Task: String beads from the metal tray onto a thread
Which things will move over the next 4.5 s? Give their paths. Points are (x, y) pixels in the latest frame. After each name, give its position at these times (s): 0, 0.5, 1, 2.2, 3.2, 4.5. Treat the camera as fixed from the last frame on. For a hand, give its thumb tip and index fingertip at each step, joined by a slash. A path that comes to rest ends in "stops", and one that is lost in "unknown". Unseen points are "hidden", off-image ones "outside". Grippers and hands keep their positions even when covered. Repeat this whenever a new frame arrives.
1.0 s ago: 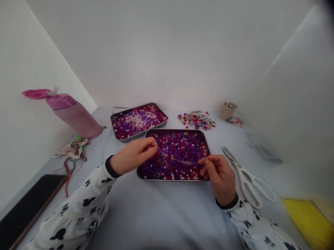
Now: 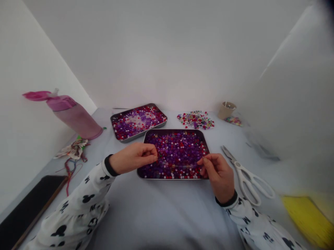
thread strung with beads: (178, 166) (178, 170) (178, 174) stops
left hand: (157, 158)/(153, 162) (154, 162)/(151, 167) (157, 154)/(165, 157) (192, 150)/(195, 146) (160, 140)/(166, 142) (169, 139)/(175, 142)
right hand: (205, 160)/(204, 160) (200, 163)/(199, 164) (197, 166)/(196, 168) (201, 164)/(198, 165) (199, 166)/(195, 167) (198, 165)/(195, 167)

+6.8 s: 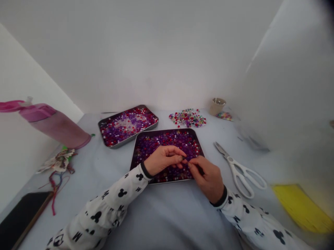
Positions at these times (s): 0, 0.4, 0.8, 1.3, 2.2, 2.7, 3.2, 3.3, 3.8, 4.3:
left hand: (185, 159)/(185, 158) (185, 160)/(187, 159) (184, 159)/(188, 159) (186, 161)/(188, 160) (187, 160)/(183, 162) (186, 157)/(181, 159) (187, 162)/(183, 164) (183, 155)/(180, 160) (169, 140)/(168, 139) (168, 139)/(166, 138)

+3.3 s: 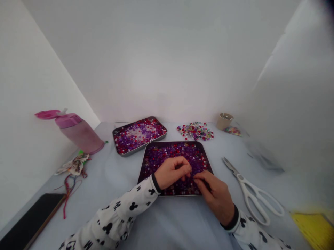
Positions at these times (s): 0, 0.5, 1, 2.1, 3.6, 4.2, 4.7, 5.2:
thread strung with beads: (190, 184) (188, 188) (189, 188) (194, 182) (195, 182) (193, 181) (195, 178) (185, 171)
left hand: (192, 167)/(189, 172) (177, 151)/(176, 150) (176, 150)/(175, 150) (195, 176)/(195, 175) (196, 173)/(198, 172) (194, 169)/(192, 173) (194, 170)/(192, 173) (172, 163)/(170, 168)
right hand: (198, 181)/(193, 181) (200, 177)/(199, 178) (201, 178)/(199, 178) (202, 177)/(197, 175) (202, 177)/(196, 181) (199, 180)/(196, 174) (202, 177)/(198, 173) (204, 177)/(200, 176)

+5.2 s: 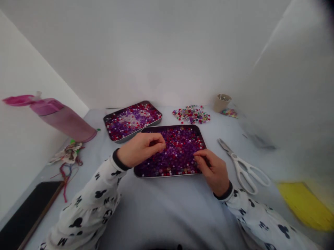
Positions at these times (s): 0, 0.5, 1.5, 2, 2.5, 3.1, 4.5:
thread strung with beads: (180, 154) (177, 170) (184, 158) (184, 162) (177, 160) (178, 161) (192, 169)
left hand: (166, 147)/(164, 152) (157, 177)/(149, 177) (185, 150)/(180, 152) (187, 156)/(182, 156) (180, 154)/(176, 155) (160, 155)/(157, 156) (181, 174)/(184, 171)
right hand: (198, 158)/(195, 157) (199, 158)/(195, 156) (191, 153)/(190, 155) (188, 148)/(189, 150) (179, 144)/(183, 146) (202, 146)/(204, 148) (206, 157)/(201, 157)

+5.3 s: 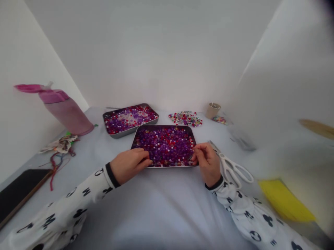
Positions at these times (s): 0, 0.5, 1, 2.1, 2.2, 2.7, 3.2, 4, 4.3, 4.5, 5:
thread strung with beads: (174, 163) (167, 160) (169, 158) (177, 162) (177, 162) (177, 162) (181, 160) stops
left hand: (152, 159)/(146, 164) (145, 151)/(143, 158) (146, 151)/(143, 158) (169, 139)/(169, 140) (170, 140)/(169, 139) (172, 138)/(172, 137) (180, 148)/(180, 149) (182, 151)/(181, 152) (180, 151)/(177, 154) (179, 149)/(177, 154) (177, 158)/(178, 158)
right hand: (197, 149)/(195, 150) (199, 147)/(197, 148) (199, 148)/(198, 149) (196, 151)/(194, 149) (196, 151)/(194, 149) (195, 151)/(192, 149) (189, 155)/(186, 159) (186, 157)/(183, 161) stops

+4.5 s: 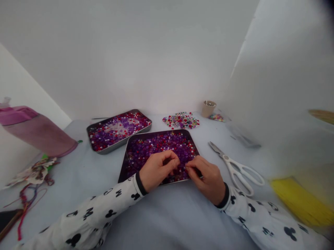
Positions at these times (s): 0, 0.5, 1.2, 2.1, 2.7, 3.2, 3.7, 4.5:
left hand: (180, 161)/(178, 167) (179, 171)/(180, 171) (179, 163)/(181, 162) (179, 164)/(182, 165) (180, 165)/(182, 167) (180, 169)/(181, 168) (180, 168)/(181, 166) (183, 168)/(181, 167)

